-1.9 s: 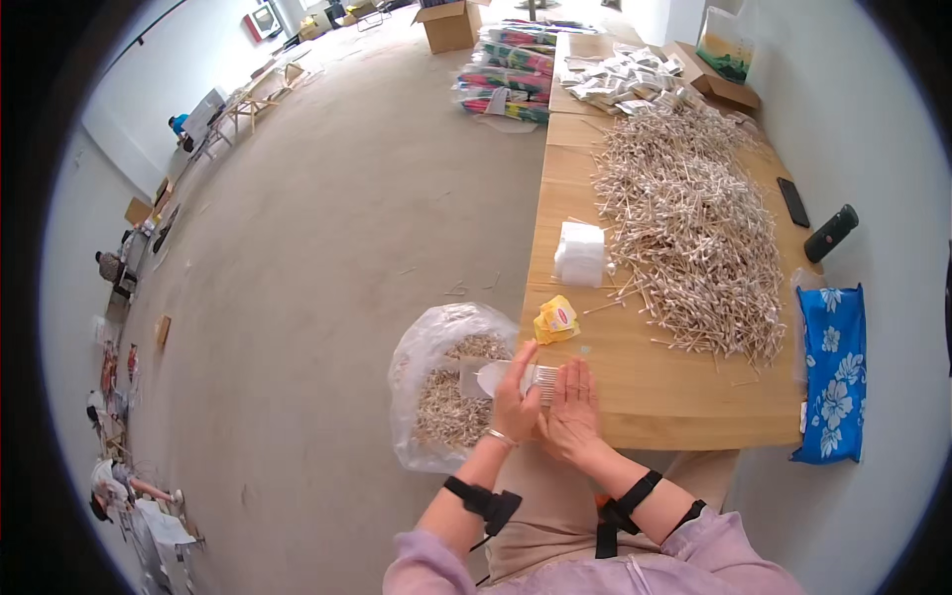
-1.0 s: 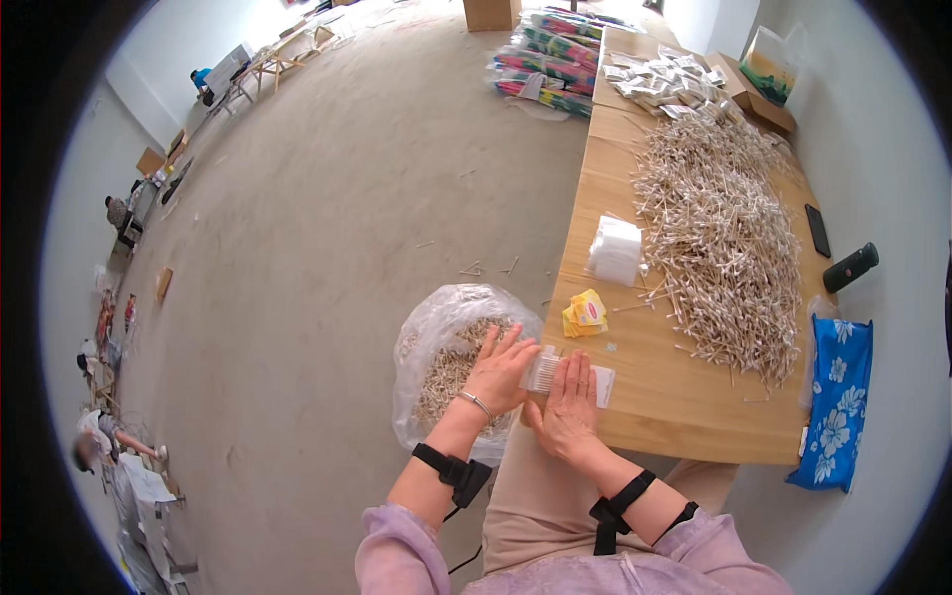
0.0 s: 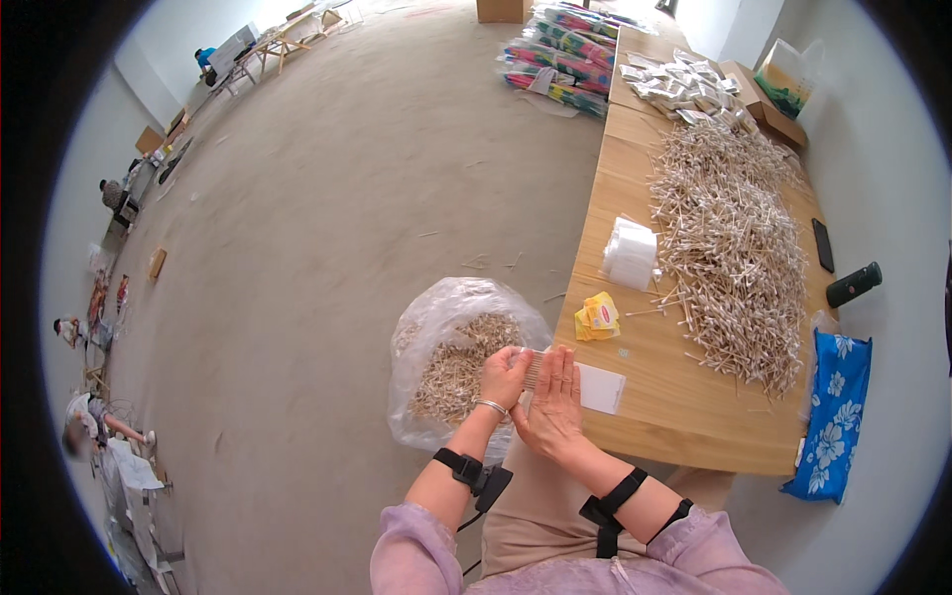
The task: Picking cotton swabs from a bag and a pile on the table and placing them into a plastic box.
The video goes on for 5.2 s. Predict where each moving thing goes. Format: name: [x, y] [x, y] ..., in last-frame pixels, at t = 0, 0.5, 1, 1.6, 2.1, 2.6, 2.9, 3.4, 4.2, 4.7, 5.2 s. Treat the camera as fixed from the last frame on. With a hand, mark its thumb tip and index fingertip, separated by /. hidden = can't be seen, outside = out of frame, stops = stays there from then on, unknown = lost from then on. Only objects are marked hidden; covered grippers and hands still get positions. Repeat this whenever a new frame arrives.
yellow label card: hidden hidden hidden [607, 310] [581, 357] [557, 370] [548, 372] [541, 377] [528, 370] [538, 372] [538, 372]
bunch of cotton swabs: hidden hidden hidden hidden hidden hidden hidden hidden [627, 370] [643, 382] [639, 388]
left hand: [531, 350]/[530, 356] [529, 343]/[528, 356] [530, 347]/[525, 358] [530, 347]/[523, 360] [528, 344]/[523, 357] [532, 344]/[525, 357] [532, 343]/[526, 357] [527, 347]/[521, 360] [511, 336]/[509, 344] [623, 384]/[632, 365] [630, 390]/[632, 386]
right hand: [516, 404]/[551, 352] [530, 401]/[574, 358] [539, 395]/[571, 355] [601, 318]/[616, 307] [589, 353]/[588, 360] [563, 365]/[566, 378] [559, 369]/[561, 382] [567, 361]/[576, 365] [641, 382]/[639, 374] [656, 395]/[659, 383] [657, 357]/[655, 351]

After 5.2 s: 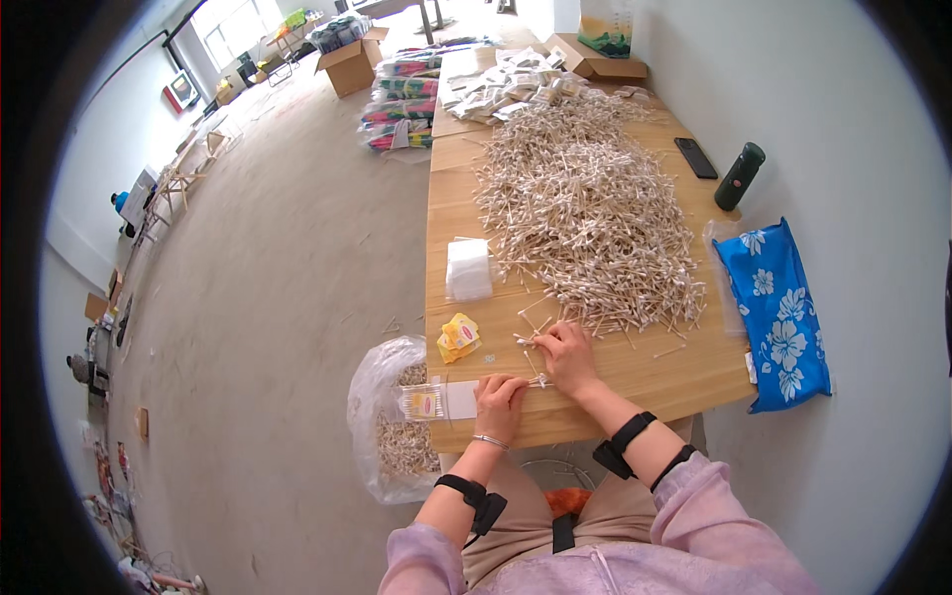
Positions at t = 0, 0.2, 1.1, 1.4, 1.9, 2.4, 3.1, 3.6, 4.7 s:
bunch of cotton swabs: [531, 382] [532, 380] [527, 376] [540, 372] [537, 376] [537, 376] [514, 370] [531, 379] [534, 379]
left hand: [523, 388]/[524, 383] [523, 388]/[524, 384] [522, 386]/[516, 357] [524, 383]/[525, 369] [524, 383]/[524, 376] [525, 383]/[526, 377] [527, 389]/[531, 382] [532, 390]/[519, 361] [526, 390]/[519, 359]
right hand: [540, 347]/[536, 343] [543, 370]/[540, 365] [535, 370]/[530, 361] [562, 380]/[559, 366] [592, 353]/[593, 350] [590, 349]/[593, 345] [520, 366]/[520, 360] [543, 365]/[539, 362] [550, 363]/[543, 365]

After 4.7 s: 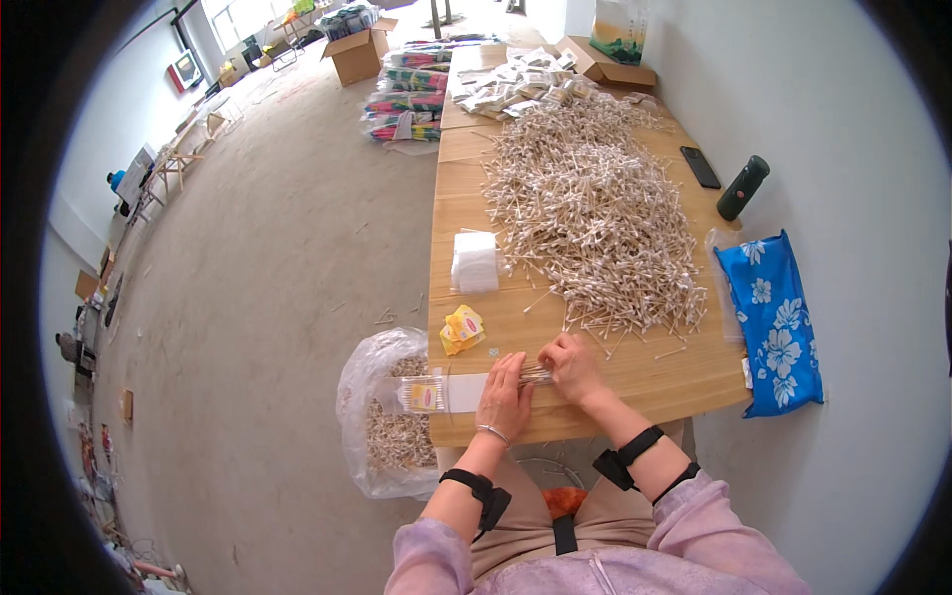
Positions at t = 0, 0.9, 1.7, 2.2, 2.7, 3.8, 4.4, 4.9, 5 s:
left hand: [528, 386]/[522, 354] [505, 384]/[498, 351] [502, 375]/[503, 352] [500, 380]/[499, 351] [502, 381]/[502, 353] [491, 380]/[489, 352] [491, 382]/[490, 352] [499, 381]/[493, 351] [504, 381]/[495, 350]
right hand: [552, 360]/[544, 362] [524, 425]/[533, 375] [532, 411]/[536, 368] [541, 393]/[537, 366] [557, 349]/[558, 344] [544, 379]/[542, 370] [564, 365]/[565, 361] [550, 388]/[552, 374] [547, 391]/[547, 378]

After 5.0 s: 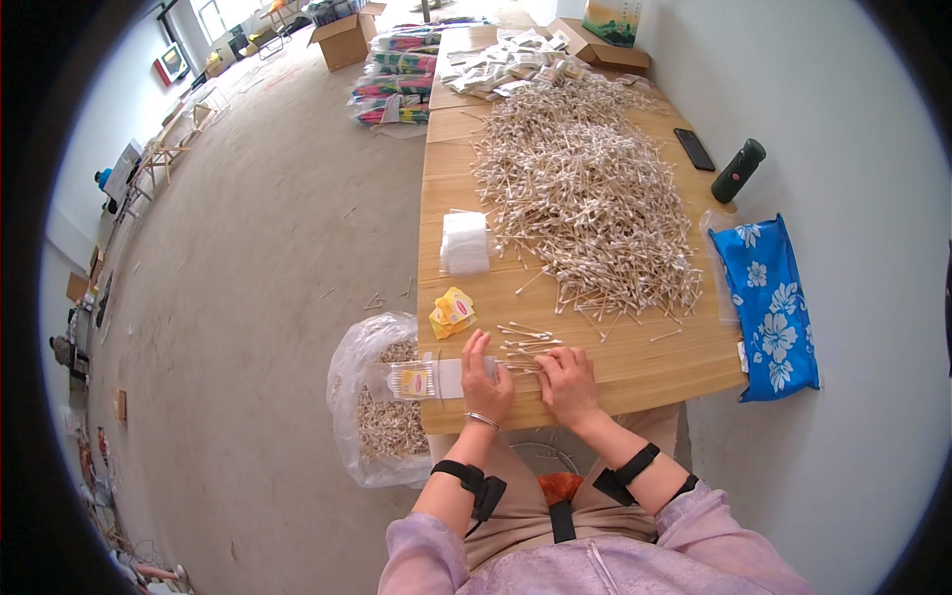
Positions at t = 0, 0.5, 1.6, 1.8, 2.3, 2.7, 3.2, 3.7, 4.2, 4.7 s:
bunch of cotton swabs: [524, 354] [520, 356] [527, 366] [524, 367] [509, 369] [520, 367] [508, 367] [517, 362] stops
few loose cotton swabs: hidden [521, 328] [531, 323] [551, 319] stops
right hand: [540, 375]/[539, 362] [538, 372]/[527, 359] [543, 330]/[542, 325] [563, 322]/[562, 316] [513, 408]/[520, 359] [545, 386]/[551, 357] [520, 381]/[525, 372] [533, 359]/[536, 355] [530, 381]/[533, 351] [524, 380]/[526, 372]

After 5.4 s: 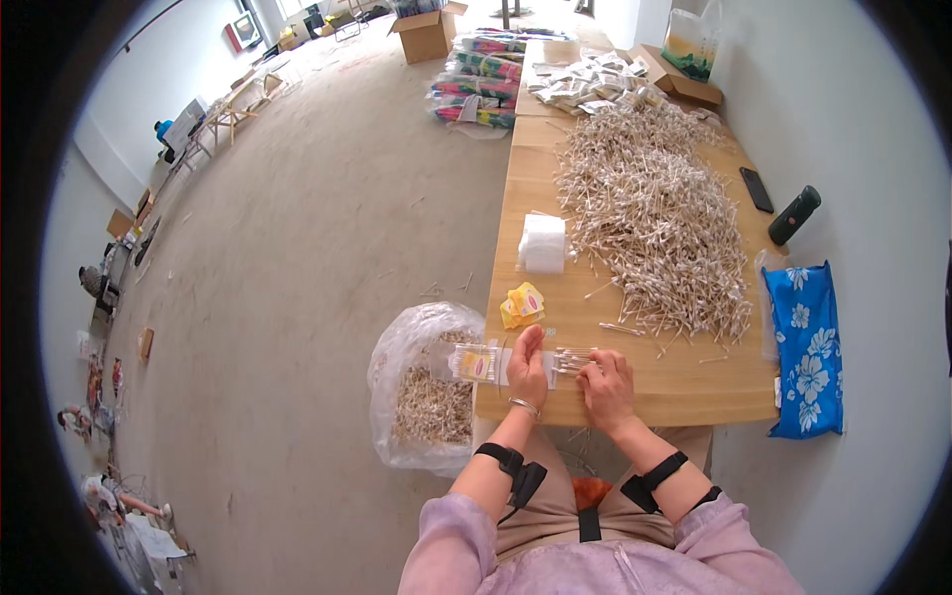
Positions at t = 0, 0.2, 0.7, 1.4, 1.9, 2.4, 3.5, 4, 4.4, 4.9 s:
bunch of cotton swabs: [573, 361] [571, 361] [572, 359] [576, 361] [573, 364] [562, 362] [566, 366] [564, 368] [560, 371] [554, 374]
left hand: [536, 351]/[535, 326] [535, 350]/[534, 325] [536, 360]/[535, 334] [539, 371]/[537, 343] [539, 366]/[535, 339] [541, 360]/[536, 333] [536, 343]/[538, 326] [527, 344]/[533, 328] stops
right hand: [583, 379]/[585, 374] [582, 378]/[585, 374] [583, 378]/[586, 372] [587, 374]/[590, 374] [580, 381]/[585, 359] [554, 398]/[573, 348] [587, 348]/[589, 329] [586, 350]/[581, 335] [560, 375]/[574, 337] [543, 409]/[559, 358]

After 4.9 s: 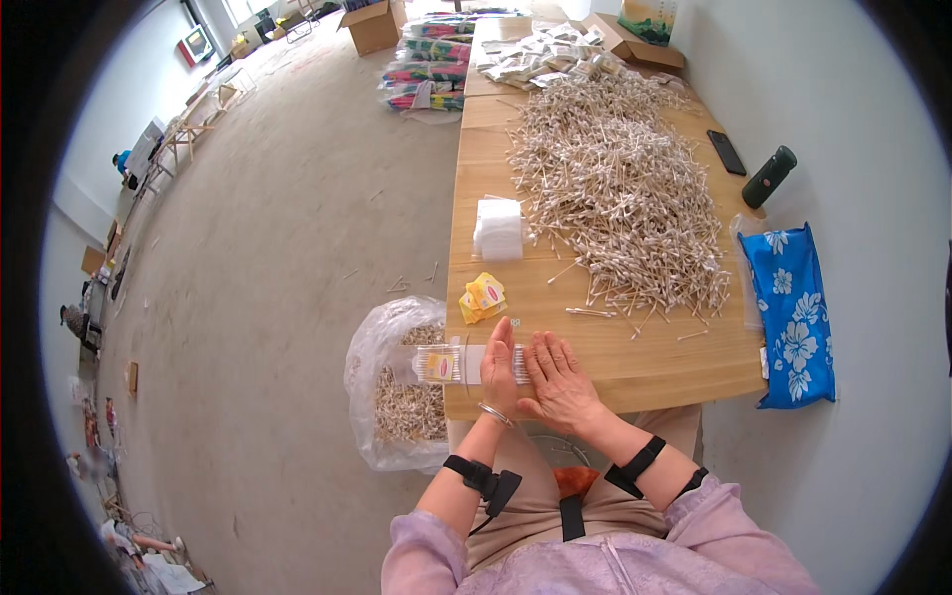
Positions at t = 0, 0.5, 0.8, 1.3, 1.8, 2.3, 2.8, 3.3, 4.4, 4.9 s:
right hand: [517, 403]/[529, 347] [519, 396]/[530, 341] [550, 365]/[561, 324] [551, 349]/[556, 318] [525, 396]/[541, 340] [533, 361]/[530, 332] [586, 322]/[587, 311] [556, 322]/[558, 319] [556, 322]/[554, 318] [516, 365]/[513, 364]

